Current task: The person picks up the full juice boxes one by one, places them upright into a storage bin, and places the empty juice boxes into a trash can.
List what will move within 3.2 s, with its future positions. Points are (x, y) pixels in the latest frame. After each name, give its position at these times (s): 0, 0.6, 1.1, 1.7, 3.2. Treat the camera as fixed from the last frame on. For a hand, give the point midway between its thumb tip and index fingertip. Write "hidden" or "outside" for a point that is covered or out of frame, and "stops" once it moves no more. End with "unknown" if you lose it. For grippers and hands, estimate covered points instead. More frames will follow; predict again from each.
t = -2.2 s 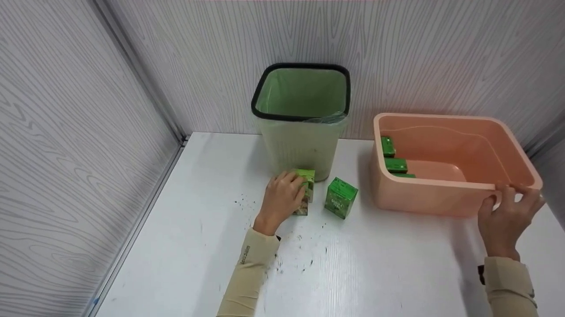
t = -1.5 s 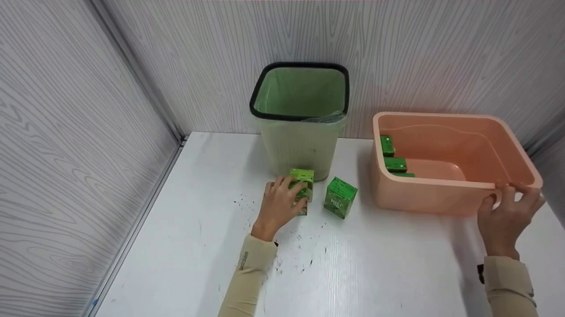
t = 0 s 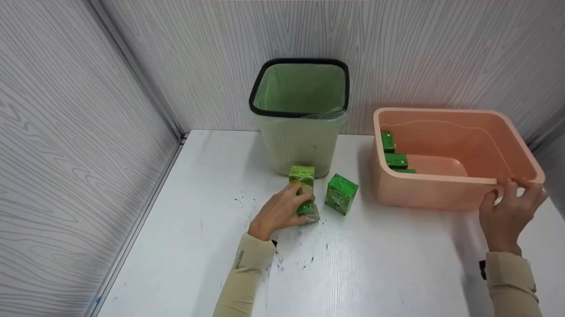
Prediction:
green juice box with orange fruit print: (307, 210) (316, 208) (321, 203) (328, 192) (361, 165)
left hand: (306, 205) (309, 206) (309, 204) (310, 196) (341, 172)

